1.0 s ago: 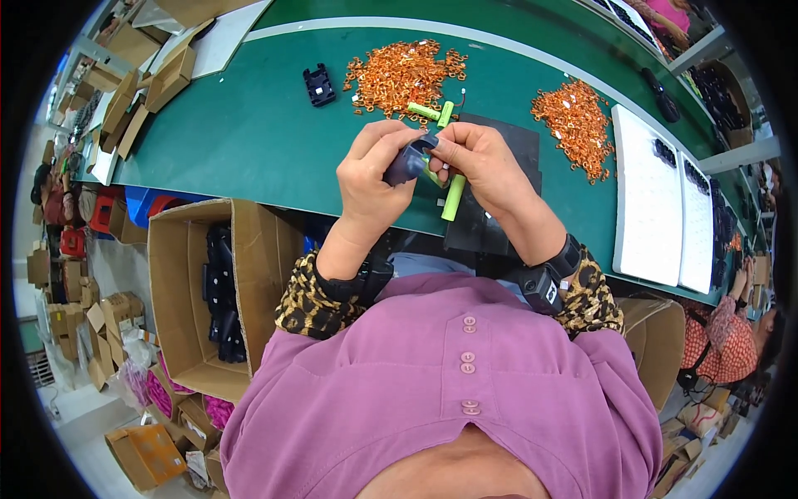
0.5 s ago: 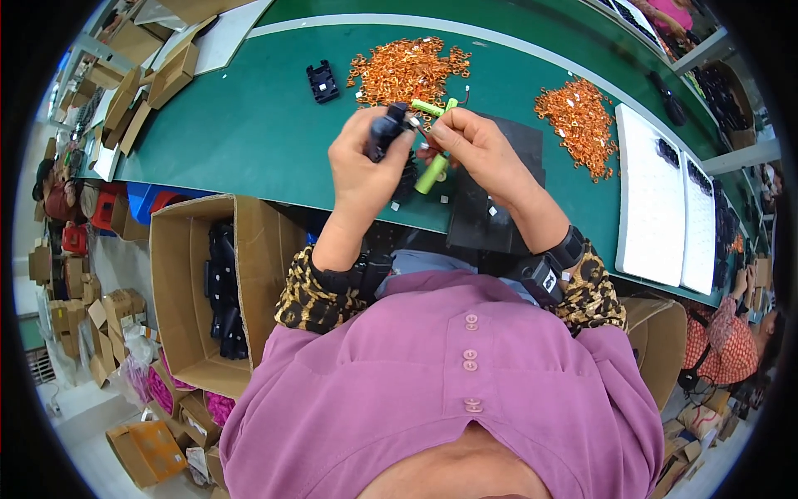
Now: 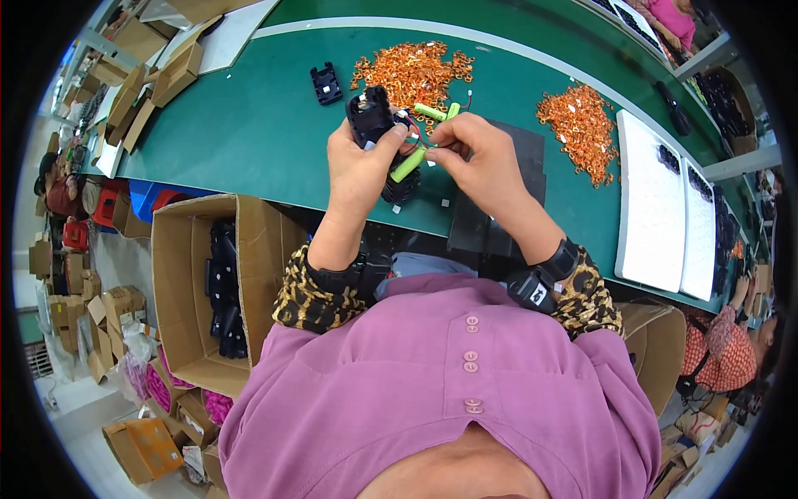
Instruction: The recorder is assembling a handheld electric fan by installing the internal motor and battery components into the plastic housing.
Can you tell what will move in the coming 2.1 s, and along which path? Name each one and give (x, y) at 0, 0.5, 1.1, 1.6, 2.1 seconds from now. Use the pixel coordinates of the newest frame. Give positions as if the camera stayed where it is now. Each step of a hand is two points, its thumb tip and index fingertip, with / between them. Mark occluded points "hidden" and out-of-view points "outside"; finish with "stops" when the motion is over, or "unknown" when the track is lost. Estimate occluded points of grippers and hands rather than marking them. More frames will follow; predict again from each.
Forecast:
dark plastic fan handle housing: (370, 117) (358, 117) (333, 132) (490, 251) (470, 116)
green wired battery: (408, 165) (413, 160) (422, 154) (490, 156) (560, 163)
round black fan head: (400, 185) (404, 177) (401, 165) (462, 162) (605, 119)
green cylindrical battery: (433, 148) (431, 137) (498, 102) (497, 110) (497, 110)
left hand: (402, 128)/(393, 112) (393, 114)/(383, 105) (377, 142)/(372, 119) (477, 252)/(512, 250) (458, 73)/(485, 83)
right hand: (428, 160)/(434, 144) (422, 162)/(430, 139) (510, 80)/(498, 58) (460, 140)/(445, 135) (610, 96)/(596, 44)

